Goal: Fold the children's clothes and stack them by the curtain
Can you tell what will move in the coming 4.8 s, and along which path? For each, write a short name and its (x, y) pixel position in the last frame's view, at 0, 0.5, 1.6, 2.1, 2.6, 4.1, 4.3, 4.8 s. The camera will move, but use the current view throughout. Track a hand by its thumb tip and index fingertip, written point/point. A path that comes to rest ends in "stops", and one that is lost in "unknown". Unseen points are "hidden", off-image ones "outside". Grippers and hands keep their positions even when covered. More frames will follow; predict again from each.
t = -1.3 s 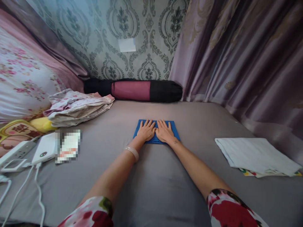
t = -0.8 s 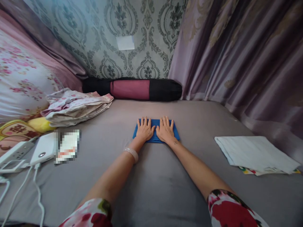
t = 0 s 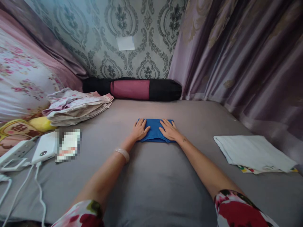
left hand: (149, 126)/(146, 120) (149, 126)/(143, 119) (148, 134)/(142, 126) (142, 131)/(138, 124) (133, 130)/(134, 124) (131, 126)/(133, 123) (132, 126)/(133, 123) (144, 133)/(145, 127)
right hand: (160, 127)/(161, 121) (164, 124)/(167, 117) unknown

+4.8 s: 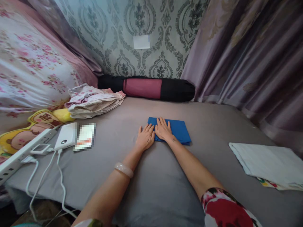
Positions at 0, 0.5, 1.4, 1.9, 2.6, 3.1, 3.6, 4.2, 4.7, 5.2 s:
folded blue garment: (169, 131) (169, 131) (169, 131) (169, 131) (170, 132) (172, 133) (177, 134) (233, 137) (292, 157) outside
left hand: (154, 133)/(156, 127) (156, 133)/(156, 127) (158, 135)/(156, 127) (158, 135)/(156, 128) (148, 125)/(145, 127) (151, 124)/(148, 125) (155, 123)/(152, 123) (200, 124)/(196, 126) (242, 140)/(241, 143) (253, 151)/(254, 154)
right hand: (156, 126)/(158, 119) (161, 124)/(162, 118) (171, 126)/(173, 120) (174, 128)/(176, 122) (184, 129)/(185, 131) (184, 127)/(185, 130) (188, 127)/(194, 128) (246, 127)/(242, 129) outside/(300, 142) outside

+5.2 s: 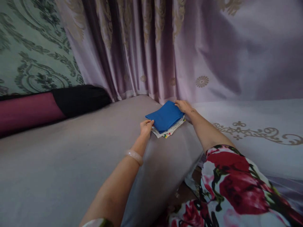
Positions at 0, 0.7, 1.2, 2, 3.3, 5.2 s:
left hand: (154, 121)/(154, 122) (161, 128)/(158, 132) (162, 132)/(160, 136) (103, 140)/(99, 139) (89, 146)/(87, 143) unknown
right hand: (175, 104)/(174, 105) (176, 108)/(175, 109) (167, 111)/(168, 109) (155, 118)/(157, 114) (147, 126)/(147, 121) (92, 153)/(95, 144)

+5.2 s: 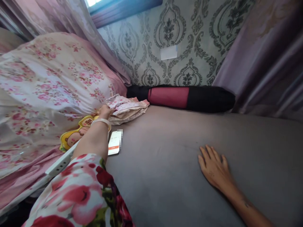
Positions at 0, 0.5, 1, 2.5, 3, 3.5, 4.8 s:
pink-trimmed patterned child's shirt: (122, 104) (123, 103) (138, 97) (218, 155) (222, 160) (230, 159) (232, 164)
left hand: (118, 109)/(113, 109) (116, 98)/(116, 100) (134, 90)/(136, 90) (205, 148)/(212, 144) (213, 147)/(214, 148) (222, 161)/(216, 166) (205, 142)/(203, 147)
right hand: (202, 157)/(202, 148) (201, 157)/(201, 148) (201, 157)/(201, 148) (257, 155)/(265, 157) (235, 154)/(227, 144) (244, 142)/(240, 142) (246, 144)/(245, 152)

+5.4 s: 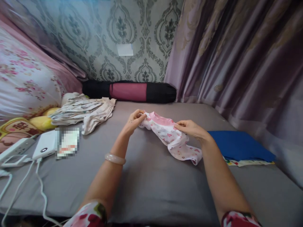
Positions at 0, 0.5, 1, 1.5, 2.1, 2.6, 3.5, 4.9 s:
pink-trimmed patterned child's shirt: (166, 132) (153, 117) (152, 97) (158, 100) (151, 93) (155, 102) (150, 136) (153, 137)
left hand: (148, 115)/(145, 116) (127, 98)/(125, 99) (125, 63)/(125, 65) unknown
right hand: (174, 126)/(174, 129) (180, 101)/(179, 106) (186, 67)/(184, 71) (176, 67)/(176, 72) (177, 67)/(178, 71) (182, 69)/(183, 76) (167, 108)/(168, 110) (180, 123)/(183, 126)

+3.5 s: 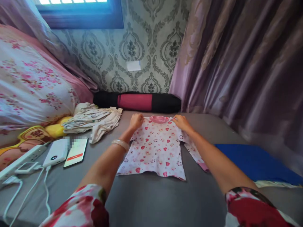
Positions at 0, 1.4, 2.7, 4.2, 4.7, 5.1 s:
pink-trimmed patterned child's shirt: (155, 147) (158, 148) (152, 151) (157, 141) stops
left hand: (143, 119)/(143, 120) (163, 125)/(164, 124) (180, 132)/(176, 126) (121, 145)/(117, 144) (120, 135)/(117, 136) (107, 126)/(104, 125)
right hand: (172, 119)/(173, 120) (186, 135)/(189, 137) (204, 128)/(204, 128) (138, 123)/(136, 121) (136, 124)/(134, 123) (135, 125)/(134, 123)

